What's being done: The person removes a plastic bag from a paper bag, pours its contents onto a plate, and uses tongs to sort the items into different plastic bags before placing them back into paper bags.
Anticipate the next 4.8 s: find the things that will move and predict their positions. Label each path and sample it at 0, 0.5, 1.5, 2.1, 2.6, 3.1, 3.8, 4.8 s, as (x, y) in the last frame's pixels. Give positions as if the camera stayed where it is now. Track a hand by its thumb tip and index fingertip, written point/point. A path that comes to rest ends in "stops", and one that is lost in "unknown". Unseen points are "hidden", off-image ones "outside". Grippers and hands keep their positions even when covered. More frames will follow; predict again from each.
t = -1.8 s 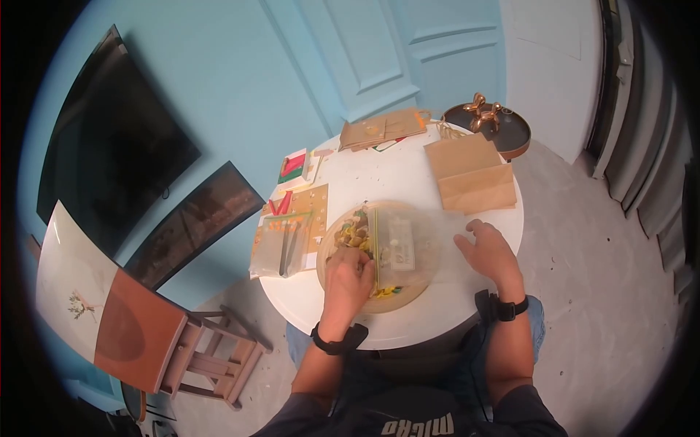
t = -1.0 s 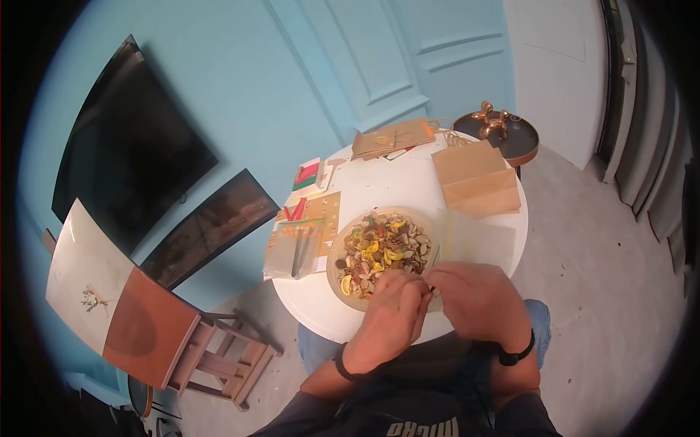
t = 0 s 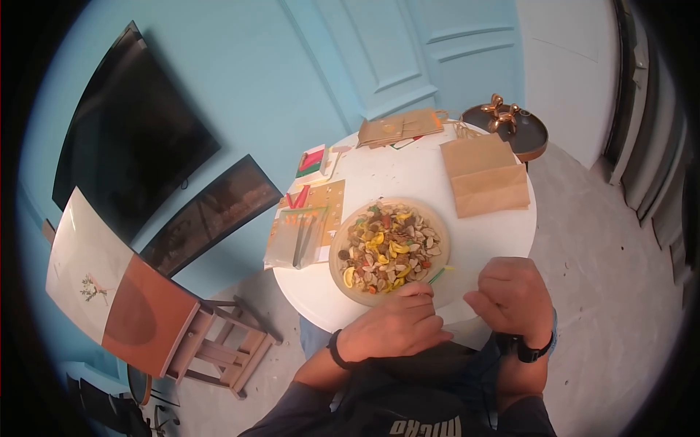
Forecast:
clear zip bag with green seal: (457, 295) (477, 261) (462, 238) (445, 257) (441, 258) (428, 253) stops
metal tongs: (303, 238) (296, 231) (316, 217) (312, 257) (317, 255) (372, 253) (335, 241) (342, 240)
left hand: (444, 340)/(433, 328) (302, 229)/(291, 222) (314, 232)/(307, 228) (311, 273)/(305, 263) (313, 271)/(306, 266) (370, 278)/(364, 261) (340, 259)/(331, 254) (339, 255)/(331, 256)
right hand: (466, 295)/(493, 300) (489, 252)/(507, 262) (474, 231)/(497, 250) (457, 244)/(474, 257) (448, 246)/(464, 257) (423, 249)/(440, 257) (433, 245)/(451, 256) (433, 247)/(451, 258)

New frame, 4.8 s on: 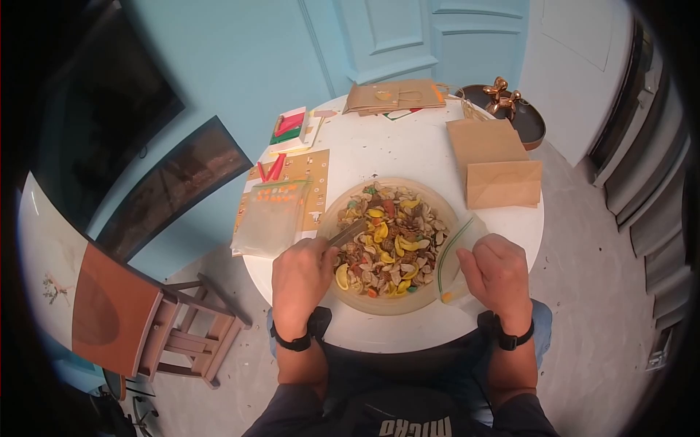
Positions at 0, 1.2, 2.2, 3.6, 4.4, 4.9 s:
metal tongs: (343, 236) (347, 238) (367, 245) (369, 247) (349, 259) (362, 247)
left hand: (334, 251)/(323, 252) (339, 252)/(327, 253) (375, 268)/(362, 248) (374, 269)/(361, 249) (351, 273)/(341, 261) (353, 268)/(344, 258)

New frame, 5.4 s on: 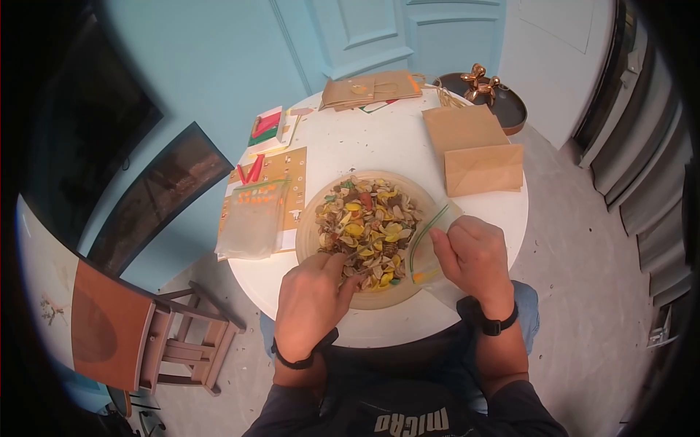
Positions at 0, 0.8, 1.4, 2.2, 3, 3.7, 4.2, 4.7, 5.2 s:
metal tongs: (348, 263) (346, 266) (342, 255) (346, 246) (338, 239) (375, 258) (324, 242) (328, 234) (326, 243)
left hand: (355, 281)/(343, 263) (349, 278)/(341, 265) (350, 270)/(336, 258) (351, 256)/(345, 244) (347, 255)/(335, 247) (372, 278)/(363, 260) (325, 256)/(313, 248) (318, 249)/(309, 250) (317, 257)/(310, 257)

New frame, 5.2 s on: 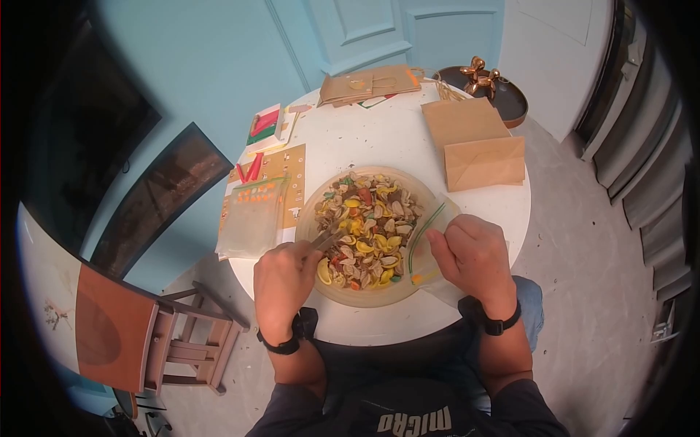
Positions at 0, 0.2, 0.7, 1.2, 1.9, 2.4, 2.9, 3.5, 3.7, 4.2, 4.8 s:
clear zip bag with green seal: (427, 248) (426, 247) (425, 250) (423, 251) (420, 251) (418, 251) (417, 253) (437, 245) (463, 244) (427, 243) (420, 243)
metal tongs: (325, 240) (329, 237) (360, 265) (298, 275) (295, 276) (298, 269) (318, 243) (348, 230) (320, 226) (302, 252) (305, 254)
left hand: (316, 255)/(309, 255) (319, 255)/(311, 253) (356, 283)/(344, 265) (293, 292)/(279, 290) (288, 293)/(276, 290) (285, 286)/(277, 281) (310, 266)/(302, 260) (341, 258)/(326, 240) (315, 252)/(300, 243) (297, 273)/(285, 259) (298, 269)/(290, 263)
right hand: (430, 232)/(453, 250) (428, 233)/(451, 249) (427, 234)/(451, 250) (425, 236)/(449, 252) (423, 235)/(447, 252) (419, 236)/(444, 252) (418, 238)/(440, 253) (445, 233)/(469, 253) (476, 231)/(496, 257) (438, 228)/(461, 249) (431, 231)/(454, 251)

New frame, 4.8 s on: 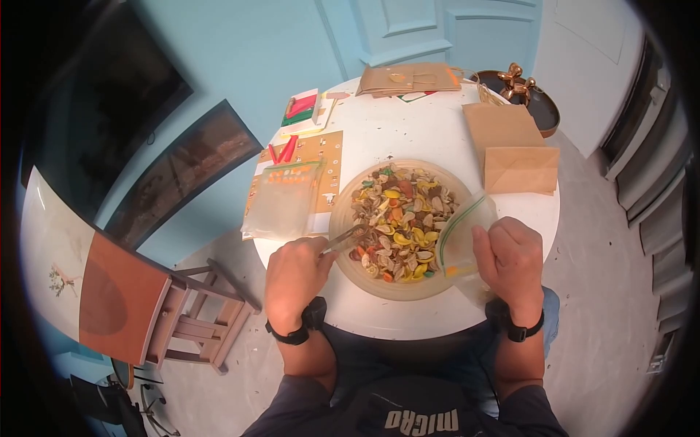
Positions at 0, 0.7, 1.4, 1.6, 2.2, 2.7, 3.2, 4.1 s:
metal tongs: (340, 240) (400, 242) (376, 246) (384, 243) (434, 259) (391, 256) (388, 253) (387, 246)
left hand: (332, 256)/(324, 248) (397, 269)/(386, 247) (367, 260)/(358, 254) (367, 258)/(358, 256) (426, 278)/(421, 257) (392, 278)/(384, 252) (389, 270)/(378, 251) (380, 262)/(370, 255)

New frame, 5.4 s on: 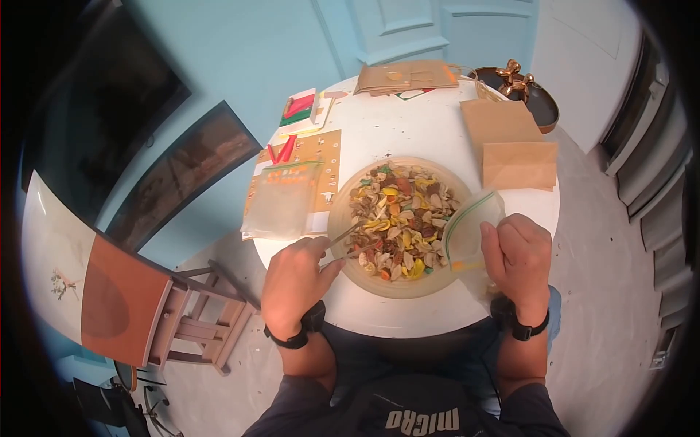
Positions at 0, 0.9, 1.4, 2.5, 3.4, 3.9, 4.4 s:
metal tongs: (343, 240) (356, 240) (359, 233) (391, 242) (392, 228) (400, 229) (413, 269)
left hand: (339, 264)/(327, 245) (348, 255)/(341, 249) (354, 251)/(340, 243) (396, 259)/(383, 241) (380, 247)/(370, 245) (398, 260)/(387, 237) (414, 283)/(403, 263)

